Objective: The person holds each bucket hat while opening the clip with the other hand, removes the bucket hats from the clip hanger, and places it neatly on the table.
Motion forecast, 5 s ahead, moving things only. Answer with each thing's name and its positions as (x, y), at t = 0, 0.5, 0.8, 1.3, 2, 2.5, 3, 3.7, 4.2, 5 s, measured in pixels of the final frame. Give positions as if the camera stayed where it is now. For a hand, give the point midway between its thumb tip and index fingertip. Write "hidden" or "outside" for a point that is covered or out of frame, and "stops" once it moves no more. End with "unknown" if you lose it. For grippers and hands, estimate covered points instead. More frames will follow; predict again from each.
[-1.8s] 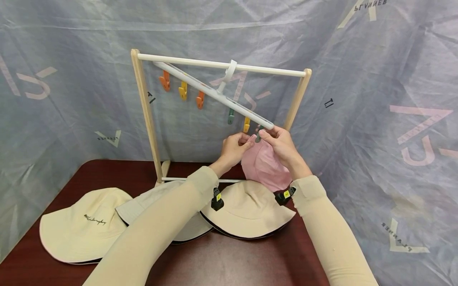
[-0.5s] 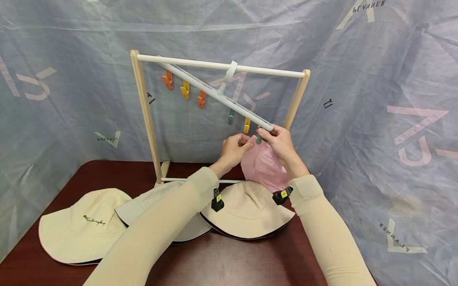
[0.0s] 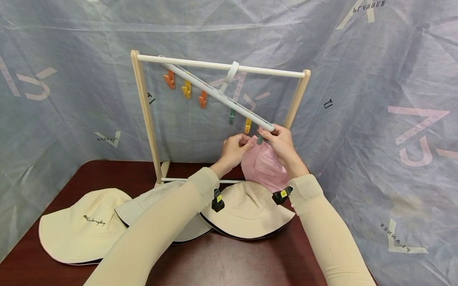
left hand: (255, 142) (255, 142) (254, 143) (254, 143) (253, 143) (250, 145) (247, 145) stops
right hand: (260, 129) (261, 128) (262, 127) (263, 125) (264, 123) stops

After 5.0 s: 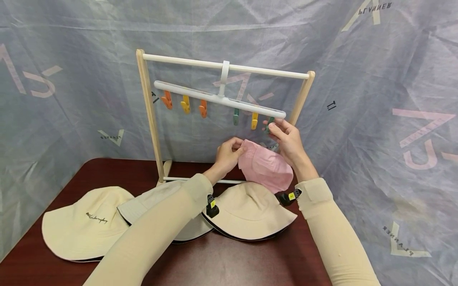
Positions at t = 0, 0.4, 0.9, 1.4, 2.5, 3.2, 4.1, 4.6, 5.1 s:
left hand: (247, 146) (247, 147) (246, 147) (246, 147) (244, 148) (243, 148) (241, 148) stops
right hand: (269, 121) (271, 124) (280, 133) (295, 149) (286, 182) (283, 188) (283, 187) (285, 183) (296, 175)

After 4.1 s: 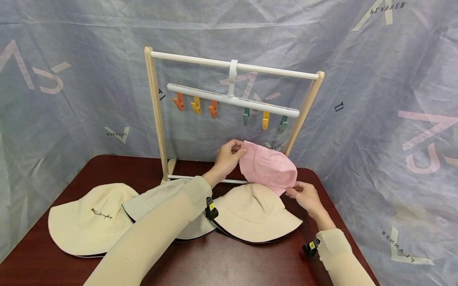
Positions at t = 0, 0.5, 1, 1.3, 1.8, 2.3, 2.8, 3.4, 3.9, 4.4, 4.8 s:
pink bucket hat: (268, 168) (269, 166) (273, 165) (278, 166) (287, 171) (298, 182) (306, 195) (306, 206) (304, 209) (302, 212) (303, 213)
left hand: (247, 147) (245, 145) (244, 148) (245, 151) (251, 164) (261, 181) (270, 198) (277, 213) (276, 215) (275, 218) (274, 220)
right hand: (288, 188) (290, 183) (301, 175) (308, 173) (321, 170) (326, 173) (326, 182) (323, 192) (319, 195) (318, 200) (318, 201)

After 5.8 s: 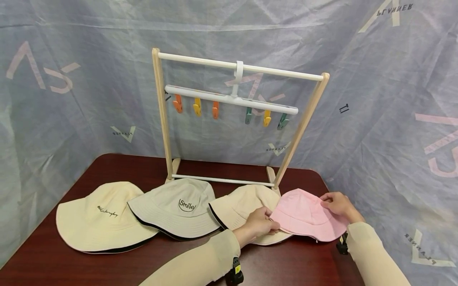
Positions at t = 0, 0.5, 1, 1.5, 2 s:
left hand: (279, 224) (278, 223) (270, 218) (255, 208) (227, 189)
right hand: (322, 203) (321, 202) (319, 199) (315, 193) (312, 188)

